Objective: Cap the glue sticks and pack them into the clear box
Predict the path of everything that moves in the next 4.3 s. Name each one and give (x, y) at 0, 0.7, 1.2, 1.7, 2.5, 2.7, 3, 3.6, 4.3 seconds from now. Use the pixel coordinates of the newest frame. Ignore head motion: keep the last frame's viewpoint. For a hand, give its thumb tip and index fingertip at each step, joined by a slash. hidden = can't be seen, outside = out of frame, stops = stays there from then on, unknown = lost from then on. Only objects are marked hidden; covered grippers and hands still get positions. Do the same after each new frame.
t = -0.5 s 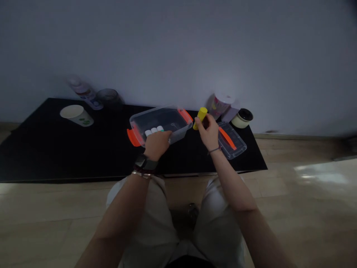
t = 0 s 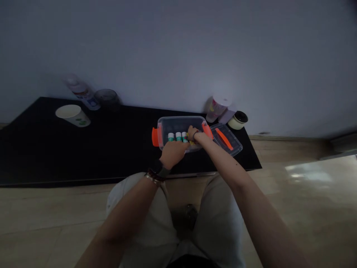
clear box with orange latches: (182, 133) (186, 134) (186, 135) (187, 135) (188, 139) stops
clear lid with orange handle: (225, 140) (225, 140) (224, 140) (229, 128) (191, 133) stops
yellow glue stick: (200, 130) (200, 141) stops
left hand: (183, 147)/(186, 147) (191, 151)/(191, 146) (163, 126)/(158, 118) (165, 127)/(164, 120) (166, 124)/(169, 122) unknown

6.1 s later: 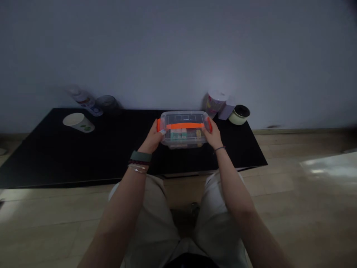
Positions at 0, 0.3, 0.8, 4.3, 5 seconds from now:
clear box with orange latches: (184, 132) (184, 133) (185, 132) (187, 132) (211, 190)
clear lid with orange handle: (184, 127) (184, 127) (185, 126) (187, 125) (211, 181)
yellow glue stick: (199, 135) (198, 135) (196, 136) (196, 136) (212, 179)
green and white glue stick: (173, 136) (174, 135) (174, 136) (174, 136) (190, 182)
green and white glue stick: (178, 136) (179, 136) (180, 136) (180, 136) (197, 182)
green and white glue stick: (184, 136) (184, 136) (185, 137) (185, 137) (203, 184)
white drawer: hidden hidden hidden (201, 203) (211, 207)
left hand: (167, 128)/(159, 117) (167, 127)/(159, 115) (163, 124)/(155, 114) (181, 227)/(188, 219) (181, 233)/(185, 230)
right hand: (202, 125)/(206, 116) (205, 125)/(207, 116) (208, 125)/(207, 120) (186, 124)/(185, 124) (207, 187)/(207, 176)

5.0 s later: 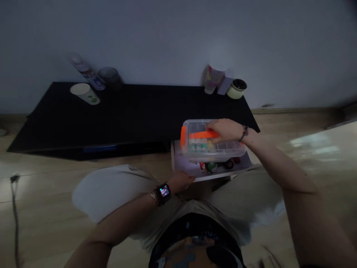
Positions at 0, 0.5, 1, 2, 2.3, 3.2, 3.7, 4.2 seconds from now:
clear box with orange latches: (212, 143) (202, 156) (195, 164) (192, 152) (193, 145) hidden hidden hidden
clear lid with orange handle: (212, 136) (202, 152) (195, 162) (191, 150) (192, 144) hidden hidden hidden
white drawer: (212, 162) (212, 162) (212, 162) (211, 152) (214, 147) (213, 142) stops
left hand: (187, 183)/(190, 182) (187, 185)/(190, 183) (187, 184)/(191, 183) (186, 165)/(186, 147) (184, 157)/(184, 139) (178, 141)/(180, 130) (175, 139)/(179, 130) (178, 145)/(181, 134)

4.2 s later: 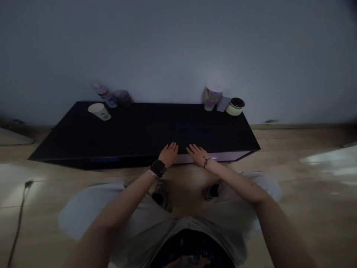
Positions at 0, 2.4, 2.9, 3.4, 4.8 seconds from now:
clear box with orange latches: hidden hidden (191, 168) (192, 171) (185, 130)
clear lid with orange handle: hidden hidden (190, 170) (190, 172) (184, 125)
left hand: (175, 160)/(180, 149) outside outside outside (158, 167)/(163, 155)

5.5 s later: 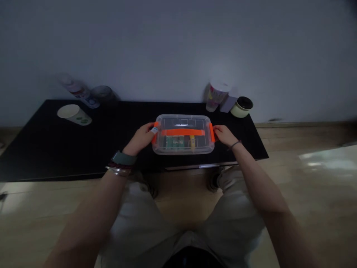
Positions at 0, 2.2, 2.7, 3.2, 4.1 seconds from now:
clear box with orange latches: (184, 137) (170, 124) (165, 122) (165, 123) (151, 119)
clear lid with orange handle: (184, 133) (232, 132) (228, 130) stops
yellow glue stick: (192, 143) (184, 122) (168, 120) stops
green and white glue stick: (170, 143) (161, 132) (145, 128) stops
green and white glue stick: (176, 143) (174, 126) (160, 122) stops
green and white glue stick: (181, 143) (180, 125) (172, 119) (163, 111) (184, 151)
right hand: (212, 127)/(208, 133) (225, 129)/(233, 128) unknown

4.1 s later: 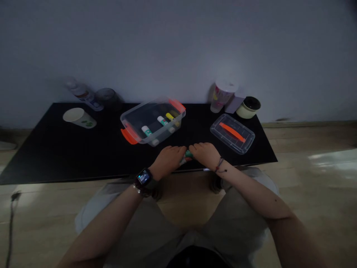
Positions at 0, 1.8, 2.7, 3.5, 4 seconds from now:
green and white glue stick: (163, 122) (155, 101) (197, 187) (199, 210) (204, 137)
green and white glue stick: (188, 154) (203, 129) stops
white glue stick cap: hidden (158, 97) hidden (192, 207) hidden
left hand: (190, 159)/(184, 155) (177, 146)/(182, 140) (182, 192)/(202, 178) (195, 218)/(193, 214) (178, 153)/(179, 146)
right hand: (190, 152)/(192, 153) (158, 103)/(167, 106) unknown

